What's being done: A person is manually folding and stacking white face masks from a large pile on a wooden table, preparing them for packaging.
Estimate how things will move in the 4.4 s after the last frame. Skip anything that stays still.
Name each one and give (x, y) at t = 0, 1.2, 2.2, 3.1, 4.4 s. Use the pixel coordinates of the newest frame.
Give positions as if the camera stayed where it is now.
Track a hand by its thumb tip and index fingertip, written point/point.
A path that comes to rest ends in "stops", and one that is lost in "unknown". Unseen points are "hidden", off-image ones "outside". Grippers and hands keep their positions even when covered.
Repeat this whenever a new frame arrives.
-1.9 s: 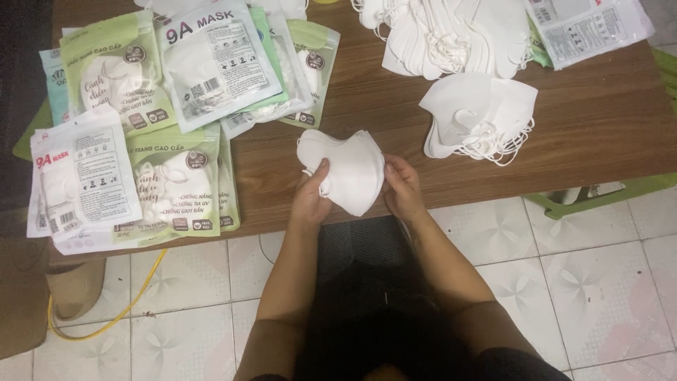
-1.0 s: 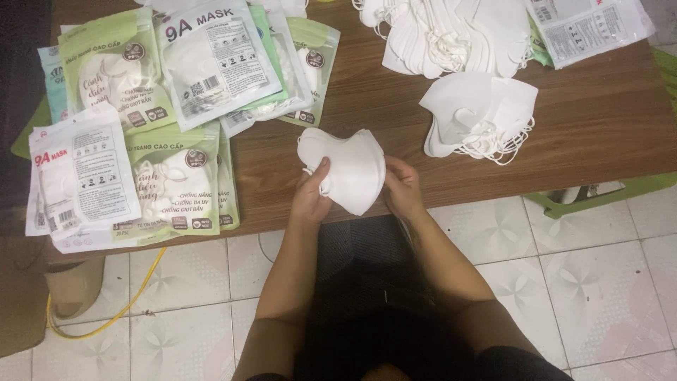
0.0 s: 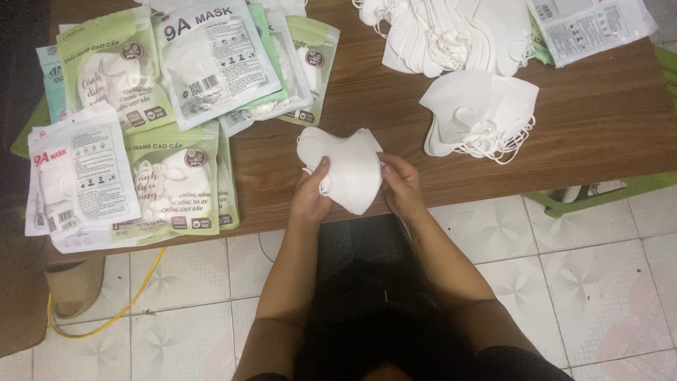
left hand: (323, 160)/(332, 150) (322, 162)/(331, 153) (322, 162)/(331, 152) (322, 160)/(330, 151) (339, 164)/(329, 154)

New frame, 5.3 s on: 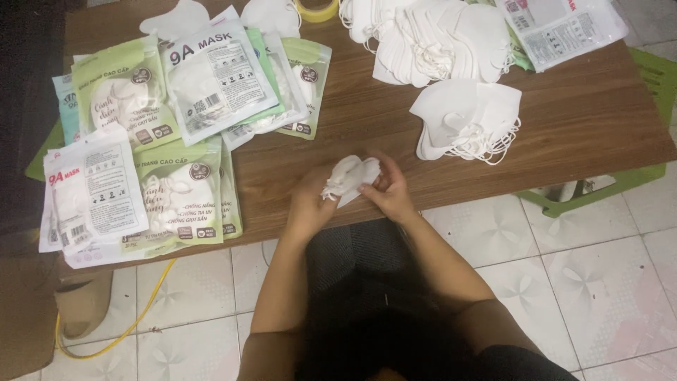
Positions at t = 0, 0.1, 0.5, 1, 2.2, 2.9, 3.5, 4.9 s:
stack of white face masks: (351, 178) (351, 178) (345, 178) (349, 164) (349, 164) (313, 164) (266, 183) (442, 154)
clear 9A MASK bag with red lettering: (559, 26) (559, 26) (559, 26) (559, 26) (552, 5) (379, 83) (338, 144) (315, 159)
left hand: (341, 183)/(337, 168) (342, 183)/(342, 166) (348, 221)/(320, 151) (336, 192)/(330, 182) (355, 185)/(349, 165) (321, 187)/(320, 175) (288, 198)/(266, 195) (362, 183)/(351, 149)
right hand: (355, 189)/(370, 151) (355, 190)/(363, 160) (354, 187)/(367, 170) (364, 176)/(370, 155) (536, 68)/(538, 65) (348, 125)/(355, 130) (326, 175)/(324, 170) (452, 177)/(453, 151)

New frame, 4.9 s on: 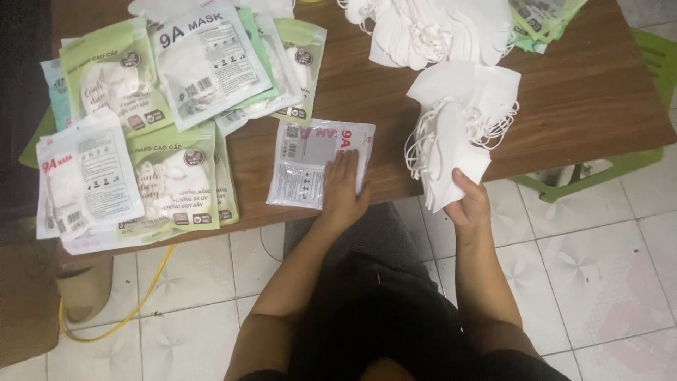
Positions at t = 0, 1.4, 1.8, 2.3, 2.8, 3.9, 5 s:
stack of white face masks: (446, 155) (358, 180) (358, 187) (370, 182) (364, 185) hidden hidden
clear 9A MASK bag with red lettering: (320, 164) (314, 177) (298, 183) (306, 170) (311, 172) (340, 203) (140, 89)
left hand: (367, 185)/(356, 152) (354, 178)/(340, 166) (325, 174)/(325, 171) (336, 174)/(336, 171) (340, 177)/(342, 173) (320, 220)/(314, 211) (305, 146)/(303, 131)
right hand: (456, 178)/(457, 151) (369, 177)/(372, 158) (374, 186)/(362, 163) (375, 180)/(377, 161) (374, 203)/(372, 186) (376, 212)/(372, 195) (437, 108)/(437, 100)

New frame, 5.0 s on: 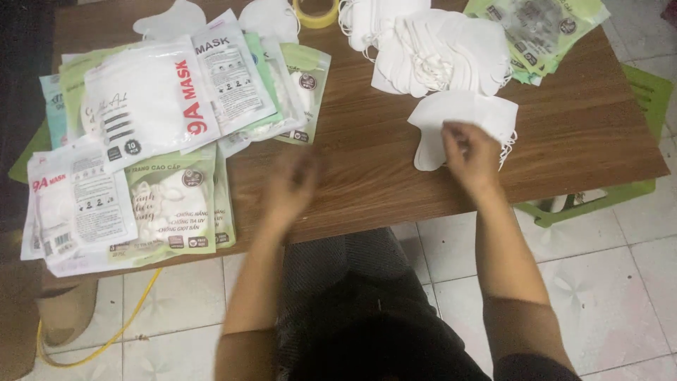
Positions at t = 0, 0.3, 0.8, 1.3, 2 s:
single white face mask: (481, 51) (476, 54) (405, 133) (356, 172) (351, 172)
single white face mask: (442, 122) (442, 122) (442, 122) (441, 124) (399, 151)
left hand: (316, 166)/(315, 150) (355, 163)/(356, 157) (351, 162)/(351, 148) (334, 157)/(338, 154) (333, 160)/(339, 151)
right hand: (446, 134)/(447, 126) (435, 123)/(461, 83) (416, 114)/(426, 105) (414, 140)/(424, 124) (428, 146)/(430, 137)

